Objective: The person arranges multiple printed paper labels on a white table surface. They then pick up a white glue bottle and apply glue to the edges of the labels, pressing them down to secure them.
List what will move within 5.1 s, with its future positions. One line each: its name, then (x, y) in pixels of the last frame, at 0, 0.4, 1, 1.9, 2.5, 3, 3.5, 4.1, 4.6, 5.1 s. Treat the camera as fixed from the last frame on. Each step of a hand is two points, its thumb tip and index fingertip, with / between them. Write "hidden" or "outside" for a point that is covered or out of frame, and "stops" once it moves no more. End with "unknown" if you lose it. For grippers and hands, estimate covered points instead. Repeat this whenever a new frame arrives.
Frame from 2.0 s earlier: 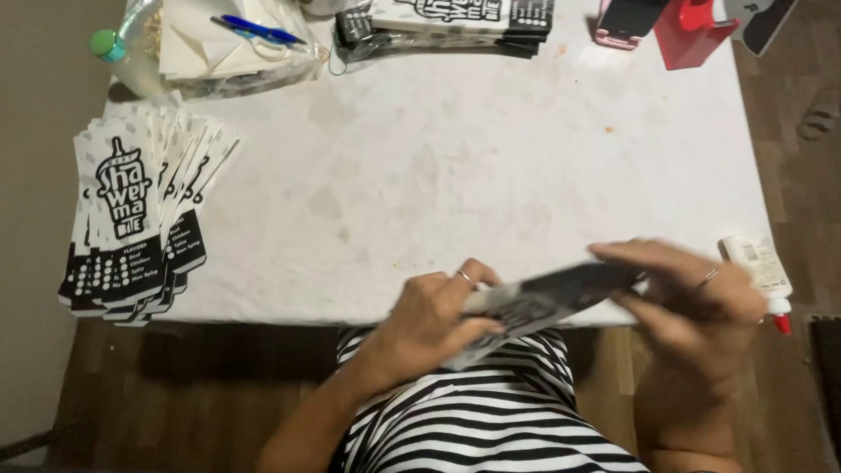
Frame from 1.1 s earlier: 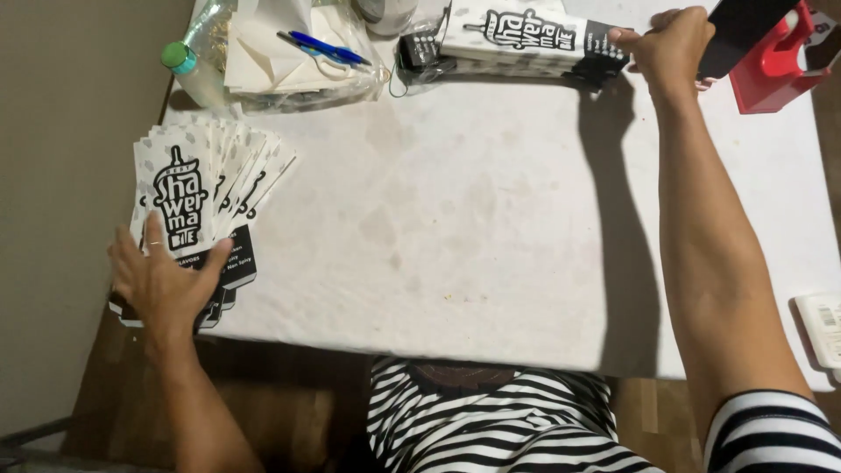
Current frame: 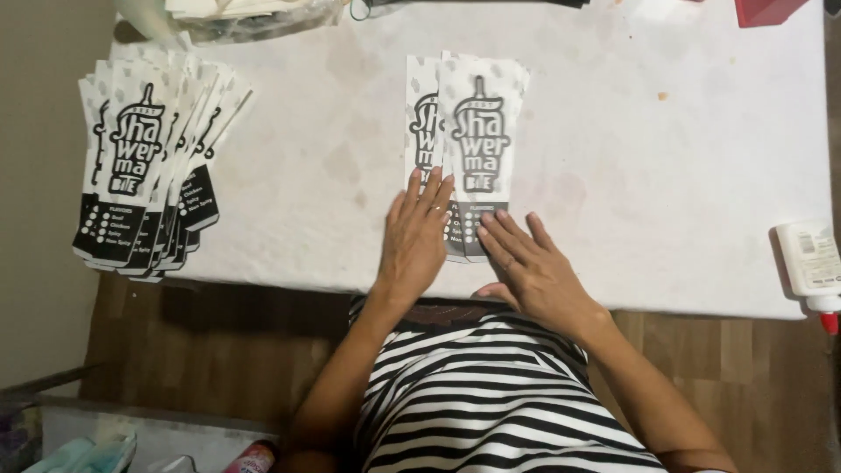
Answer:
black-and-white shawarma paper label: (482, 155) (548, 165) (555, 188) (554, 187) (666, 189) (668, 189) (668, 189) (668, 189) (733, 180) (733, 181)
black-and-white shawarma paper label: (427, 147) (447, 149) (447, 149) (447, 149) (558, 171) (563, 184) (562, 187) (563, 185) (665, 169) (673, 172)
left hand: (445, 215)/(450, 179) (525, 272)/(529, 247) (544, 297)/(541, 284) (525, 283)/(533, 278) (573, 301)/(576, 251) (550, 300)/(548, 278) (547, 288)/(535, 286) (549, 287)/(566, 253) (649, 272)/(666, 237) (652, 273)/(675, 238)
right hand: (472, 289)/(474, 229) (545, 286)/(550, 252) (555, 293)/(557, 290) (549, 287)/(545, 264) (650, 280)/(651, 258) (562, 291)/(567, 279) (565, 285)/(570, 287) (620, 280)/(624, 269) (710, 273)/(718, 258) (712, 272)/(718, 258)

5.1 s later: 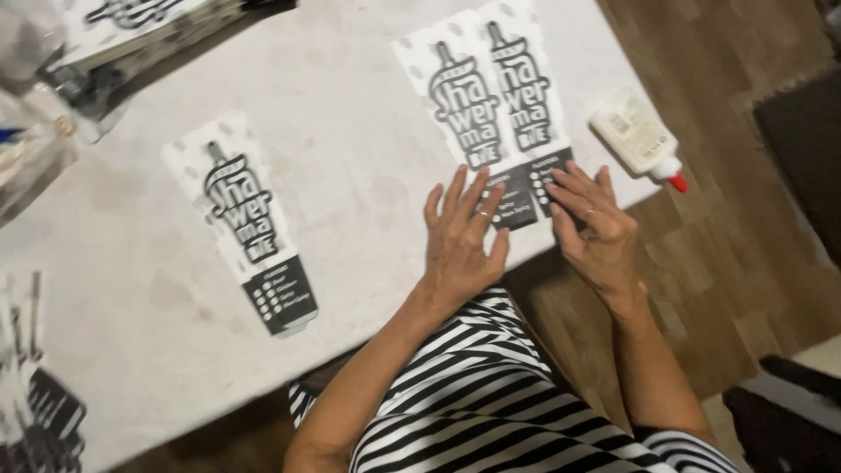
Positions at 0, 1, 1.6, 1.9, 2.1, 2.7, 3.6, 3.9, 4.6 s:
black-and-white shawarma paper label: (248, 223) (363, 195) (372, 205) (371, 203) (371, 204) (424, 143) (422, 150) stops
black-and-white shawarma paper label: hidden (243, 228) (243, 228) (243, 228) (243, 228) (243, 228) (338, 210) stops
left hand: (504, 229)/(502, 188) (409, 312)/(397, 285) (414, 305)/(406, 301) (418, 300)/(407, 293) (404, 303)/(406, 282) (459, 245)/(455, 211) (381, 300)/(358, 275) (393, 329)/(376, 307) (381, 313)/(374, 307)
right hand: (549, 203)/(546, 188) (406, 311)/(400, 292) (412, 303)/(420, 301) (415, 299)/(419, 294) (426, 295)/(420, 292) (503, 228)/(497, 213) (419, 290)/(402, 277) (388, 329)/(380, 315) (384, 310)/(393, 310)

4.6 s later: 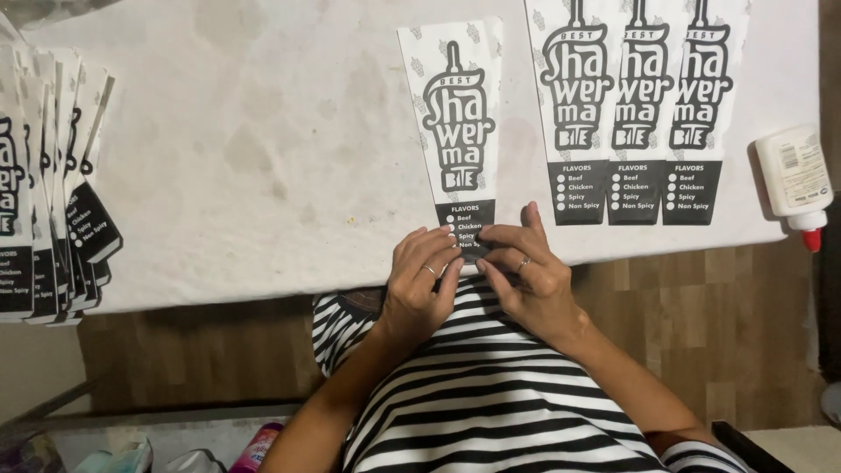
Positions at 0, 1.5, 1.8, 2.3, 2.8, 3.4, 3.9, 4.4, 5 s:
black-and-white shawarma paper label: (457, 145) (505, 113) (523, 108) stops
black-and-white shawarma paper label: outside outside outside (130, 167) (401, 120) (462, 123) (470, 118) stops
left hand: (466, 259)/(461, 251) (490, 227)/(521, 198) (137, 182)/(131, 146) (192, 167)/(129, 145) (408, 178)/(393, 133) (497, 187)/(465, 142) (482, 236)/(476, 217) (475, 241)/(471, 234) (474, 229)/(468, 232)
right hand: (477, 257)/(486, 261) (567, 227)/(564, 206) (551, 227)/(548, 210) (553, 218)/(555, 198) (535, 223)/(532, 200) (519, 227)/(518, 207) (501, 240)/(498, 224) (489, 237)/(492, 234) (484, 229)/(493, 232)

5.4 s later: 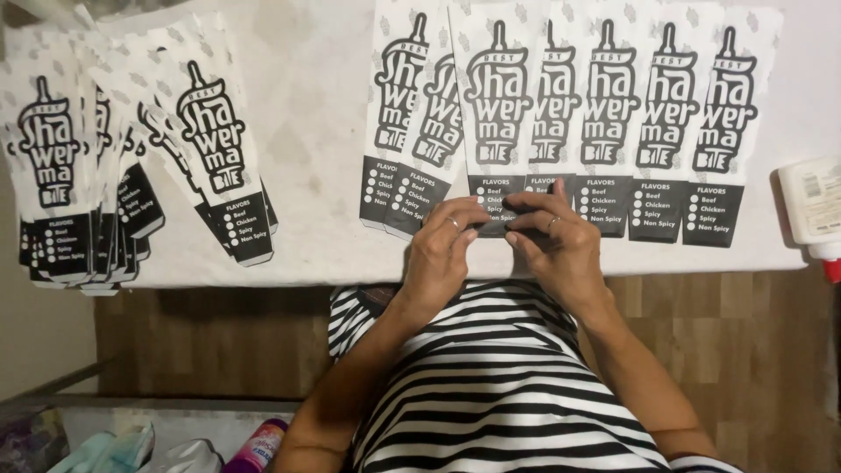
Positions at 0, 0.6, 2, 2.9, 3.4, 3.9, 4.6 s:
left hand: (475, 228)/(488, 221) (470, 214)/(469, 185) (447, 229)/(444, 224) (404, 230)/(402, 205) (412, 227)/(398, 201) (415, 231)/(394, 202) (396, 234)/(392, 231)
right hand: (505, 233)/(510, 228) (505, 232)/(489, 215) (453, 227)/(460, 227) (459, 230)/(438, 214) (429, 230)/(409, 217) (424, 230)/(413, 214) (405, 232)/(409, 231)

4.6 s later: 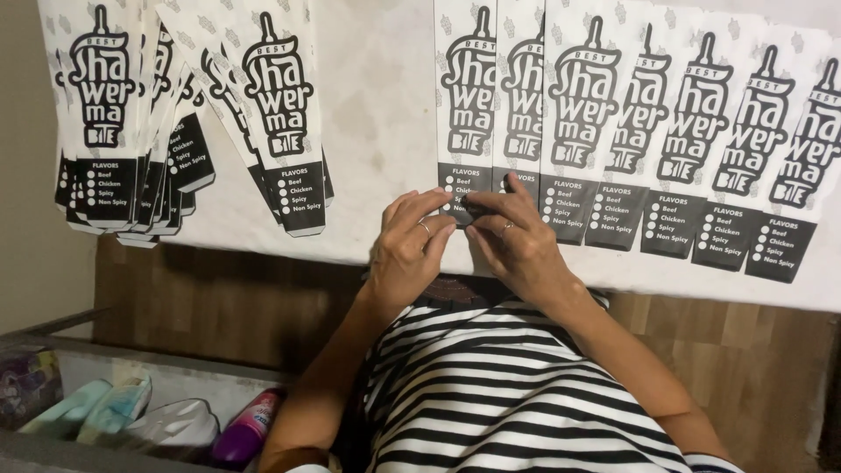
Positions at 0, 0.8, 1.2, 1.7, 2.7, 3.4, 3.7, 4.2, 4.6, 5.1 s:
black-and-white shawarma paper label: (469, 113) (426, 135) stops
black-and-white shawarma paper label: (280, 113) (277, 115) (404, 109) (403, 111) (363, 116) (340, 123) (317, 142) stops
black-and-white shawarma paper label: hidden hidden (268, 94) (268, 94) (268, 94) (268, 94) (268, 94) (246, 91) (354, 101) (356, 99)
left hand: (456, 225)/(453, 222) (307, 192)/(309, 158) (412, 189)/(416, 159) (410, 228)/(405, 208) (409, 223)/(403, 213) (405, 215)/(400, 204) (363, 187)/(349, 167) (259, 164)/(256, 160) (403, 195)/(366, 176) (367, 195)/(362, 179)
right hand: (469, 225)/(475, 225) (472, 228)/(463, 214) (470, 230)/(460, 210) (470, 233)/(454, 211) (415, 223)/(418, 222) (416, 219)/(423, 217) (417, 221)/(416, 213) (420, 221)/(416, 211) (419, 222)/(413, 211) (414, 226)/(405, 207)

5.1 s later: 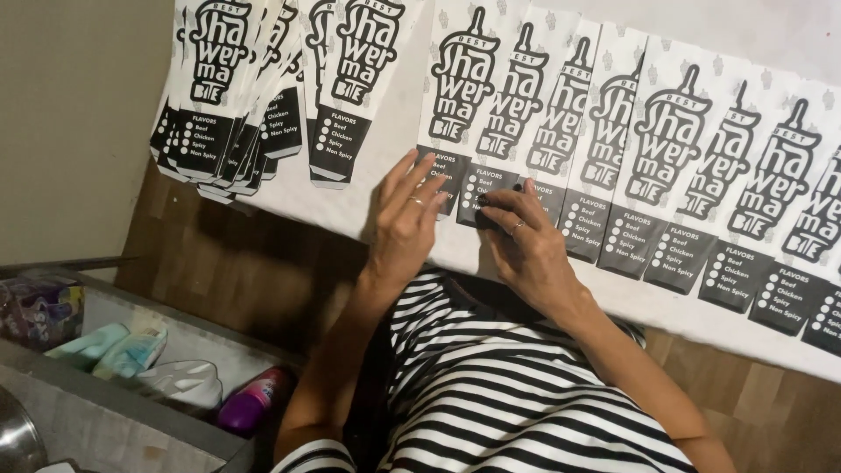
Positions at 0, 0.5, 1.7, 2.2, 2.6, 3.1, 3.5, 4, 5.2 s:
black-and-white shawarma paper label: (355, 66) (355, 66) (356, 68) (330, 54) (396, 85) (404, 93) (404, 95) (406, 94) (395, 92)
black-and-white shawarma paper label: (319, 63) (319, 63) (319, 63) (295, 57) (356, 80) (359, 88) (358, 87) (356, 89) (349, 83)
left hand: (444, 192)/(442, 176) (426, 217)/(427, 202) (361, 149)/(331, 124) (305, 116)/(310, 119) (376, 153)/(369, 149) (376, 147)/(371, 149) (404, 182)/(395, 141) (409, 185)/(380, 134) (379, 207)/(379, 191)
right hand: (485, 230)/(482, 210) (435, 221)/(440, 212) (441, 215)/(442, 204) (442, 215)/(443, 203) (440, 217)/(441, 205) (441, 217)/(442, 205) (441, 218)/(441, 204) (442, 217)/(439, 201) (388, 207)/(389, 205)

